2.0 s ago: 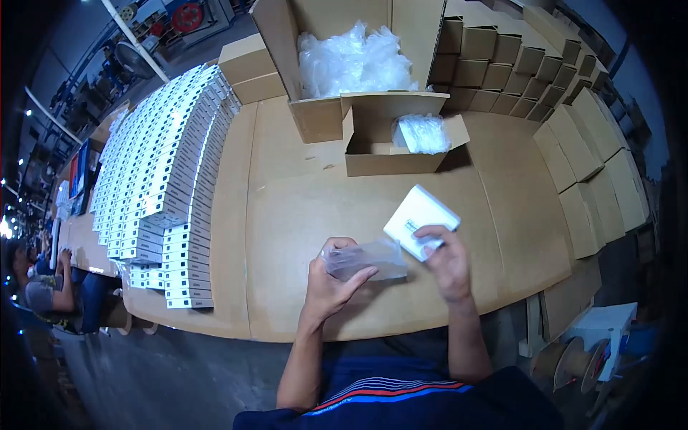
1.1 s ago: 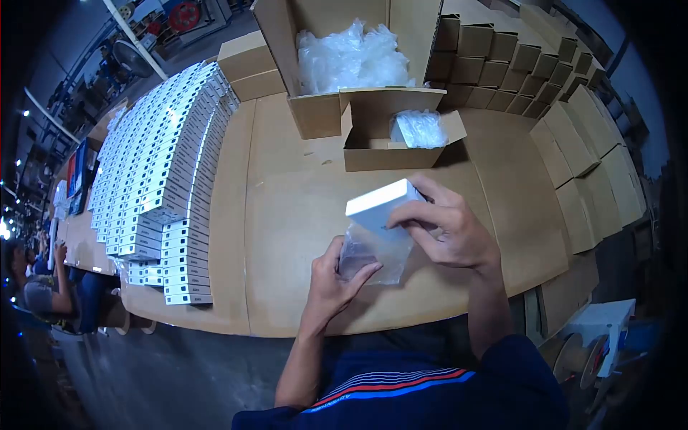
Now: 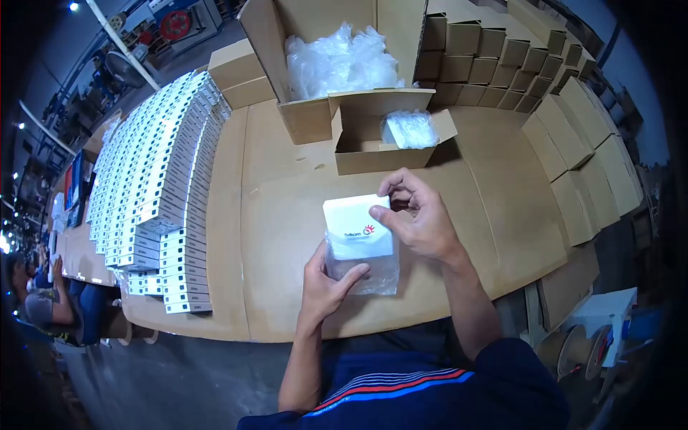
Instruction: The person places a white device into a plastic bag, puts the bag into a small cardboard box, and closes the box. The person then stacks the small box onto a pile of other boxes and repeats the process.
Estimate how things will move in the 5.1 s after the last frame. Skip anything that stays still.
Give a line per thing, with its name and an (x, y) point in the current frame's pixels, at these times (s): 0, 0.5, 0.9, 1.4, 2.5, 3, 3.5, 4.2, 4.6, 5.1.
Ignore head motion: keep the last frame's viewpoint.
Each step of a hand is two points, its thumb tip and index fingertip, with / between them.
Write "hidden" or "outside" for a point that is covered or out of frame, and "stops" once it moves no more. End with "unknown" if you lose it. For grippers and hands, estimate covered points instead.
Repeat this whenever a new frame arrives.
white square device: (358, 228) (344, 233) (349, 240) (354, 240) (360, 249) (363, 241) (400, 118) (392, 126) (382, 138) (384, 136)
clear plastic bag: (362, 261) (348, 255) (348, 245) (352, 240) (356, 251) (359, 242) (401, 115) (390, 124) (383, 135) (385, 133)
left hand: (365, 261)/(354, 238) (312, 244)/(327, 229) (308, 241)/(318, 218) (335, 245)/(322, 215) (320, 237)/(330, 233) (353, 248)/(354, 232) (374, 174)/(375, 142) (372, 165)/(379, 153) (376, 172)/(381, 155) (231, 305)/(194, 308)
right hand: (372, 212)/(380, 196) (370, 240)/(370, 225) (379, 233)/(379, 228) (367, 250)/(373, 212) (382, 253)/(372, 233) (388, 249)/(385, 237) (414, 141)/(421, 133) (393, 140)/(399, 131) (392, 144)/(396, 143) (251, 253)/(232, 233)

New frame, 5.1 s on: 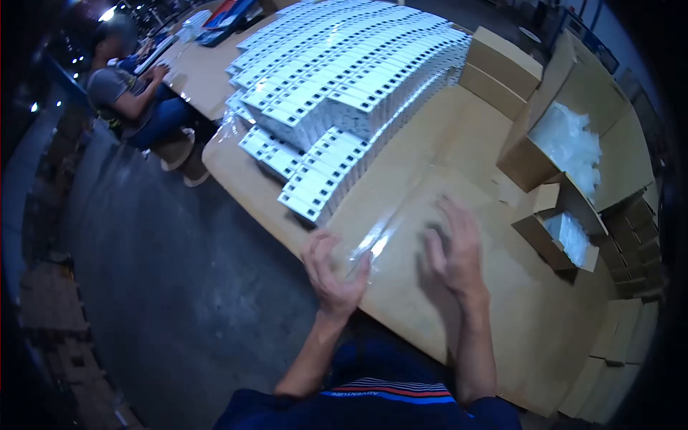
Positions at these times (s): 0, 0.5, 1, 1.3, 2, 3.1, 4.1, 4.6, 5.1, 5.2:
white square device: (302, 210) (298, 212) (308, 246) (420, 251) (618, 153) (564, 265) (530, 308) (505, 314) (520, 310) (532, 315)
clear plastic bag: hidden hidden hidden hidden hidden (564, 245) (511, 319) (483, 313) (493, 299) (492, 302)
left hand: (369, 257)/(337, 234) (319, 229)/(266, 202) (325, 267)/(290, 251) (429, 285)/(403, 268) (552, 119)/(556, 105) (562, 221)/(554, 221) (508, 309)/(520, 310) (505, 269)/(503, 251) (495, 322)/(496, 283) (493, 325)/(494, 287)
right hand: (434, 233)/(438, 204) (343, 229)/(316, 203) (366, 241)/(355, 198) (429, 292)/(429, 257) (612, 164)/(611, 152) (561, 268)/(553, 266) (510, 324)/(522, 320) (491, 331)/(497, 327) (503, 327)/(508, 320) (526, 332)/(527, 319)

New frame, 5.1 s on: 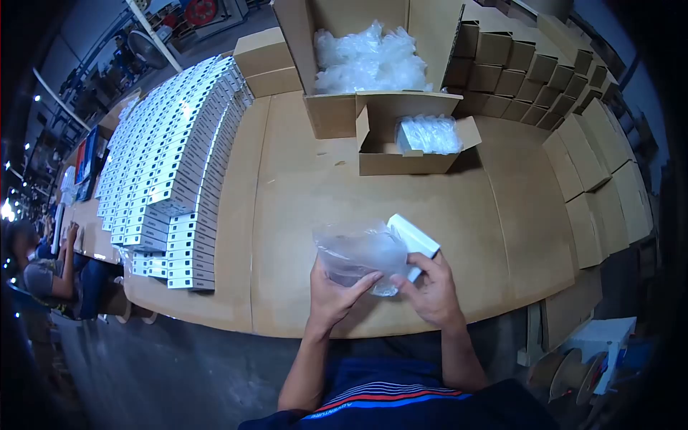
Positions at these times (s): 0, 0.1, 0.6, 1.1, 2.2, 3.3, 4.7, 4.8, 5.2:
white square device: (412, 242) (427, 237) (401, 233) (372, 242) (359, 259) (383, 261) (372, 257) (376, 255) (384, 245)
clear plastic bag: (361, 257) (360, 261) (374, 276) (370, 272) (361, 264) (385, 255) (369, 254) (371, 252) (379, 245)
left hand: (380, 275)/(353, 241) (380, 280)/(352, 247) (384, 285)/(360, 255) (382, 279)/(356, 246) (318, 258)/(328, 227) (374, 259)/(365, 235) (335, 238)/(346, 237) (342, 240)/(346, 228) (379, 255)/(377, 235)
right hand: (398, 272)/(400, 261) (427, 259)/(417, 247) (418, 244)/(437, 213) (402, 242)/(382, 235) (392, 256)/(390, 250) (408, 242)/(414, 219) (381, 268)/(377, 247) (384, 262)/(381, 241) (404, 257)/(400, 243)

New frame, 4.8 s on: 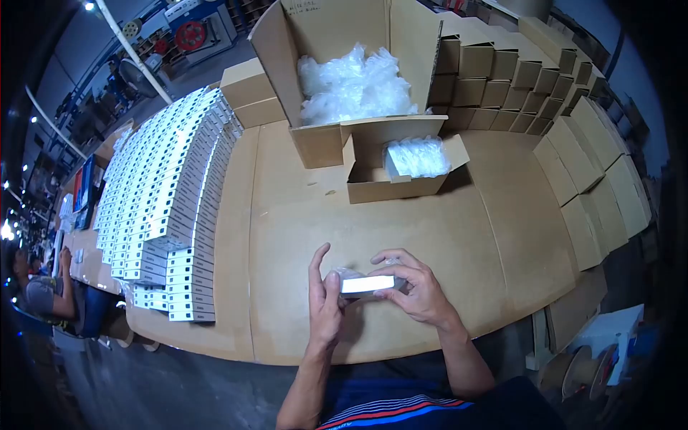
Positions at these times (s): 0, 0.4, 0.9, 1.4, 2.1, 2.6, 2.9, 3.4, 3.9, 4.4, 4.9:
white square device: (368, 285) (375, 275) (383, 151) (388, 160) stops
clear plastic bag: (363, 283) (371, 276) (382, 148) (388, 158) stops
white square device: (191, 316) (191, 316) (191, 316) (191, 316) (191, 316) (191, 316) (189, 314) (202, 336) (254, 316) (353, 225) (391, 65)
left hand: (334, 273)/(338, 260) (371, 284)/(369, 265) (364, 213)/(352, 172) (361, 214)/(348, 177) (314, 289)/(297, 253) (211, 332)/(195, 321) (200, 334)/(175, 317) (199, 355)/(187, 344) (252, 344)/(245, 336) (343, 254)/(342, 235) (319, 97)/(317, 89)
right hand: (376, 291)/(372, 272) (395, 286)/(390, 273) (393, 170)/(397, 158) (388, 171)/(393, 164) (368, 187)/(379, 158) (230, 313)/(204, 299) (212, 310)/(187, 304) (213, 313)/(188, 305) (280, 325)/(262, 294) (362, 232)/(347, 221) (388, 87)/(381, 74)

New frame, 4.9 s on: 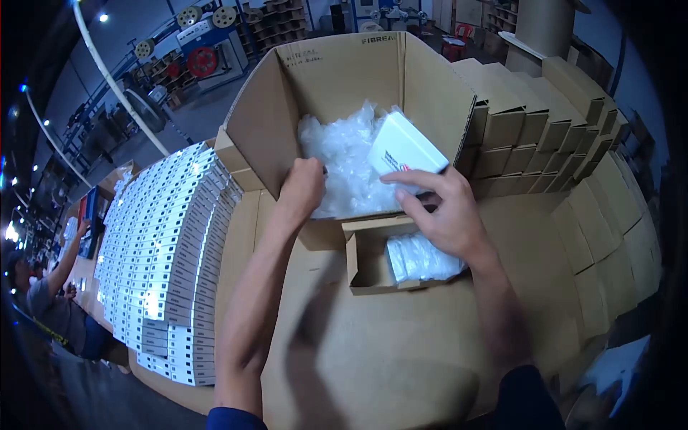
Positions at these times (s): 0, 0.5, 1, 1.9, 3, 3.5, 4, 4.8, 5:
white square device: (406, 154) (373, 118) (397, 104) (407, 368) (404, 374) (411, 368) (415, 367) (381, 381) (381, 387)
clear plastic bag: hidden (346, 146) (352, 133) (371, 378) (361, 407) (365, 392) (374, 404) (367, 400) (367, 400)
left hand: (321, 176)/(319, 165) (332, 122)/(331, 116) (333, 94)/(334, 97) (343, 388)/(356, 387) (345, 397)/(330, 385) (372, 410)/(350, 388) (376, 414)/(356, 396) (370, 411)/(348, 391) (371, 411)/(348, 390)
right hand: (402, 198)/(394, 176) (360, 146)/(367, 144) (374, 150)/(387, 123) (386, 400)/(386, 394) (386, 408)/(395, 402) (397, 406)/(399, 394) (431, 392)/(459, 375) (398, 401)/(419, 389) (394, 400)/(413, 389)

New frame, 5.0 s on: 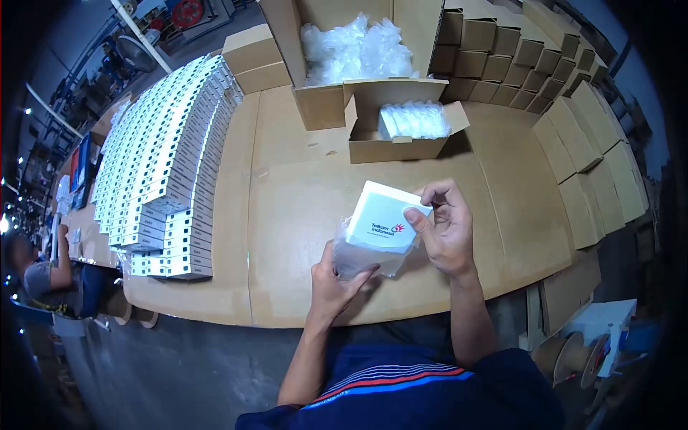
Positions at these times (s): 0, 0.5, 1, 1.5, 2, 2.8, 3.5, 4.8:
white square device: (387, 219) (367, 241) (357, 236) (367, 250) (367, 246) (369, 251) (395, 126) (370, 125)
clear plastic bag: (372, 252) (368, 265) (360, 253) (365, 243) (363, 243) (365, 251) (395, 123) (371, 122)
left hand: (376, 265)/(352, 240) (342, 250)/(353, 235) (322, 243)/(339, 226) (345, 246)/(342, 220) (340, 238)/(348, 234) (355, 252)/(354, 231) (363, 187)/(348, 148) (348, 204)/(328, 159)
right hand: (404, 213)/(420, 201) (375, 216)/(382, 208) (388, 233)/(388, 226) (390, 229)/(394, 228) (387, 258)/(383, 243) (386, 257)/(380, 239) (410, 149)/(419, 138) (379, 146)/(386, 126)

